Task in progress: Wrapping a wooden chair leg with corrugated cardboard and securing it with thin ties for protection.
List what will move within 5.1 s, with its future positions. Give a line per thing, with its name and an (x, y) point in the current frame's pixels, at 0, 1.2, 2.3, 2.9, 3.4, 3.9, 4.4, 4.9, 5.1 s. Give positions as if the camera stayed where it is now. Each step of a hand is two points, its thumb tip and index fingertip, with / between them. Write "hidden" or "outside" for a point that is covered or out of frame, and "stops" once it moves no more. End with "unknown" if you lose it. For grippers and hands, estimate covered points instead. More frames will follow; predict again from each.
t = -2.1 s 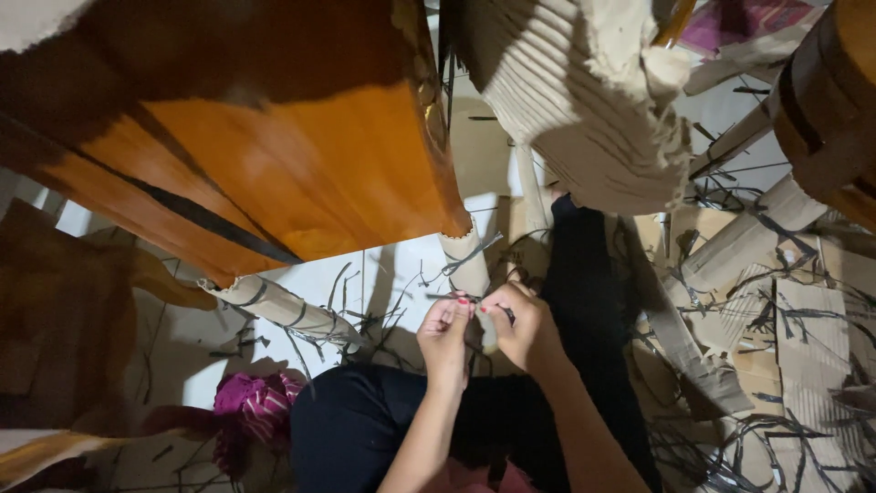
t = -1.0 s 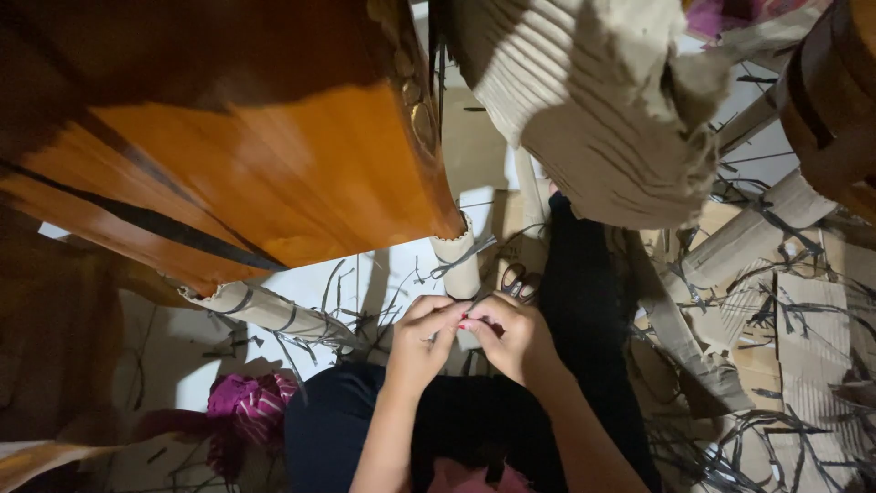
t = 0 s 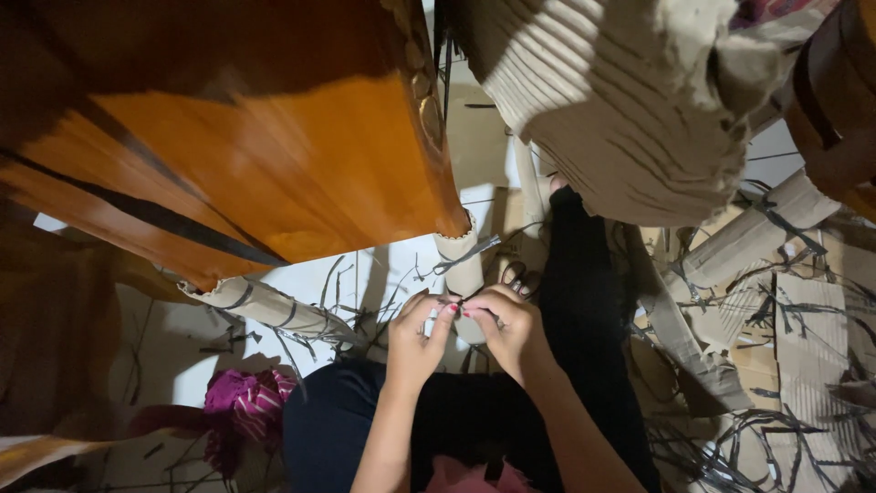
left hand: (450, 305)/(457, 305) (448, 305)/(451, 306) (455, 318)/(462, 303) (454, 312)/(435, 282) (451, 314)/(435, 302) (442, 306)/(429, 310) (441, 301)/(432, 301) (453, 305)/(450, 301) (450, 305)/(447, 308)

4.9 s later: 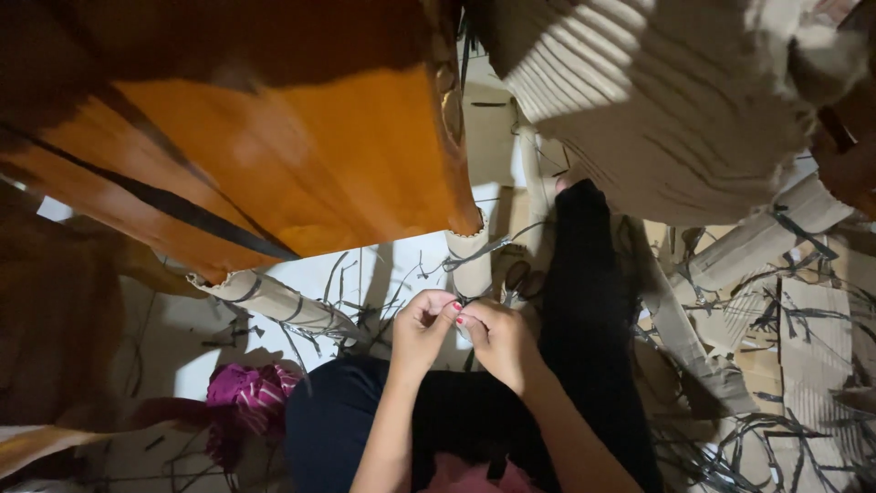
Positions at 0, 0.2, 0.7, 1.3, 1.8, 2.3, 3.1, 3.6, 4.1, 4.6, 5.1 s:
left hand: (460, 303)/(457, 299) (457, 304)/(454, 306) (435, 294)/(442, 303) (430, 336)/(432, 335) (452, 367)/(441, 374) (452, 369)/(448, 360) (452, 363)/(446, 355) (449, 367)/(443, 355) (447, 368)/(443, 355) (457, 353)/(454, 345) (451, 341)/(460, 346)
right hand: (460, 317)/(460, 320) (462, 315)/(461, 318) (480, 301)/(473, 303) (478, 346)/(485, 341) (491, 348)/(502, 349) (498, 348)/(503, 354) (469, 352)/(476, 356) (478, 345)/(483, 343) (469, 344)/(467, 344) (479, 340)/(479, 330) (506, 308)/(509, 306)

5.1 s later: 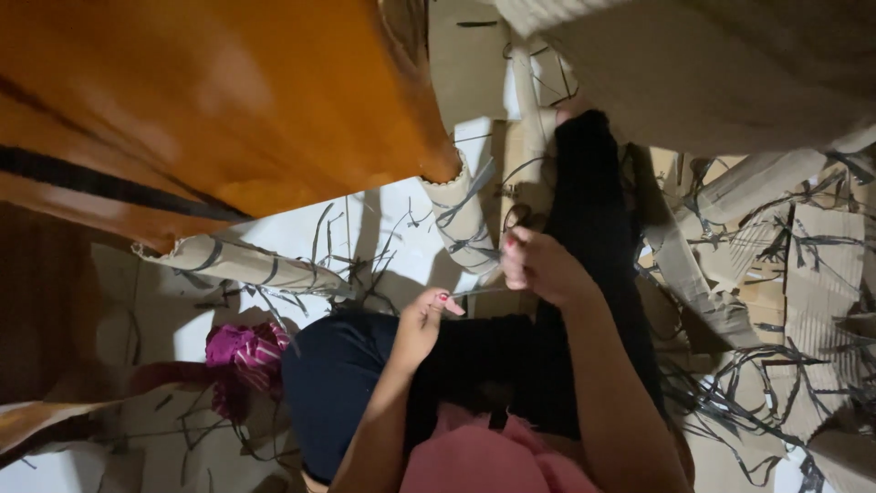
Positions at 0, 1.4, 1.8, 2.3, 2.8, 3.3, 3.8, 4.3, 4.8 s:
thin black tie strip: (474, 249) (465, 234) (461, 233) (467, 236) (468, 242) (465, 241) (465, 247) stops
left hand: (446, 293)/(456, 297) (420, 222)/(426, 216) (430, 226)/(433, 226) (443, 264)/(439, 267) (467, 273)/(478, 269) (466, 275)/(482, 270) (455, 277)/(466, 277) stops
right hand: (501, 256)/(505, 254) (484, 192)/(482, 195) (490, 215)/(486, 215) (493, 233)/(490, 228) (498, 272)/(502, 280) (469, 291)/(475, 300) (478, 272)/(477, 272) (468, 272)/(468, 268) (462, 284)/(469, 272)

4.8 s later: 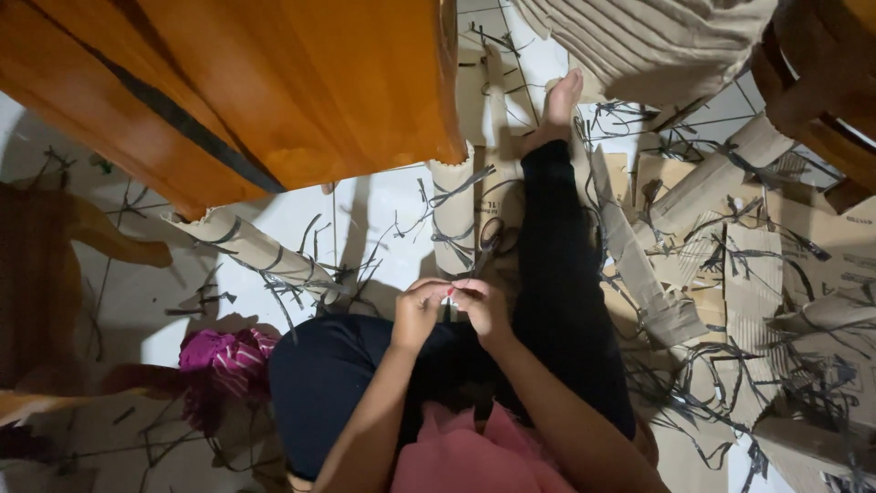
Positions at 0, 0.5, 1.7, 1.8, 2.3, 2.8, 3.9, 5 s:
left hand: (444, 289)/(454, 289) (445, 289)/(453, 289) (422, 274)/(425, 274) (424, 276)/(425, 276) (413, 277)/(413, 268) (421, 281)/(424, 274) (454, 283)/(455, 280) (448, 287)/(454, 276)
right hand: (450, 293)/(456, 282) (462, 282)/(471, 273) (475, 268)/(465, 277) (466, 278)/(463, 283) (481, 277)/(480, 270) (460, 278)/(477, 281) (458, 288)/(456, 288) (448, 289)/(444, 285)

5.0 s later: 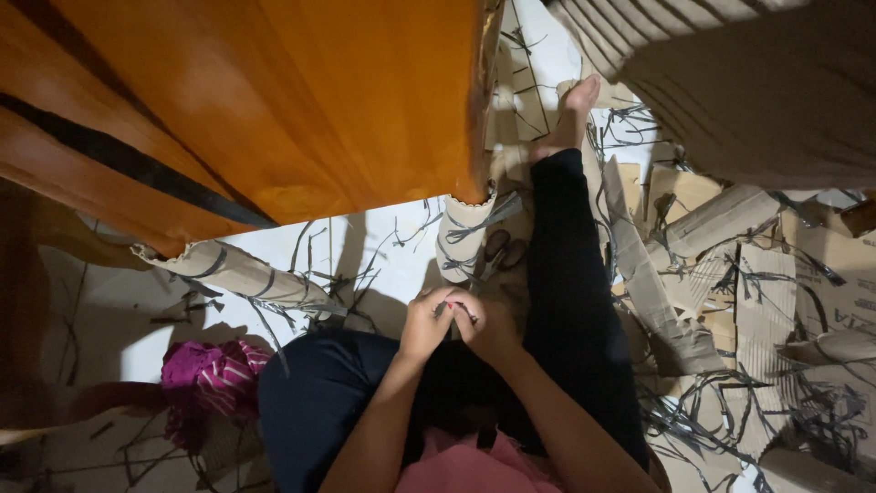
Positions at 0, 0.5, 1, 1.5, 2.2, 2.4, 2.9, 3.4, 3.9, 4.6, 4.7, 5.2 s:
left hand: (449, 302)/(456, 291) (450, 304)/(456, 292) (449, 305)/(457, 291) (459, 295)/(464, 293) (456, 295)/(455, 298) (453, 294)/(455, 296) (450, 293)/(453, 293) (440, 287)/(440, 286) (453, 304)/(444, 300) (459, 294)/(466, 294) stops
right hand: (450, 308)/(446, 303) (447, 307)/(444, 302) (450, 308)/(445, 304) (456, 299)/(463, 286) (455, 296)/(460, 294) (460, 295)/(463, 295) (460, 288)/(467, 288) (464, 281)/(471, 271) (460, 285)/(465, 278) (466, 288)/(469, 284) (465, 291)/(468, 288) (454, 300)/(463, 307)

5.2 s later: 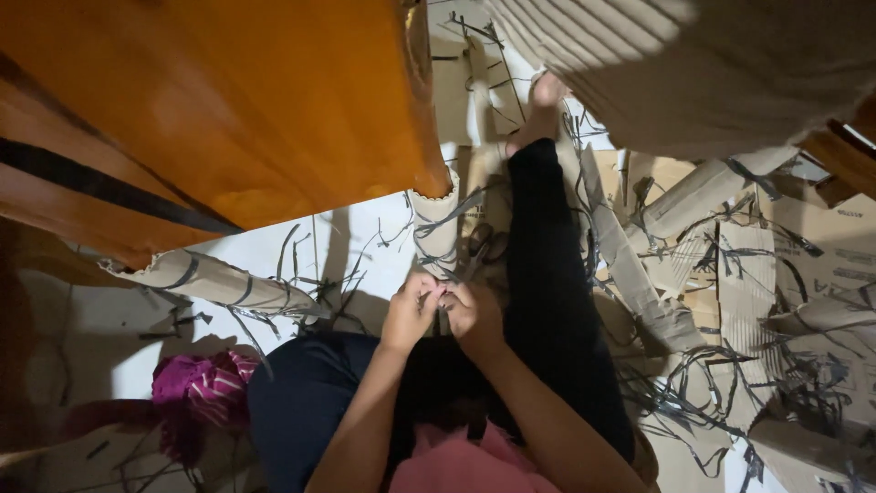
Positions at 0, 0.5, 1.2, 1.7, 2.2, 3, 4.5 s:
left hand: (442, 290)/(433, 287) (438, 294)/(430, 282) (437, 304)/(426, 280) (437, 304)/(423, 278) (438, 306)/(422, 277) (440, 295)/(422, 280) (455, 331)/(436, 344)
right hand: (435, 295)/(446, 302) (451, 285)/(459, 286) (441, 289)/(435, 295) (439, 288)/(448, 282) (432, 294)/(429, 297) (439, 289)/(439, 293) (445, 330)/(449, 330)

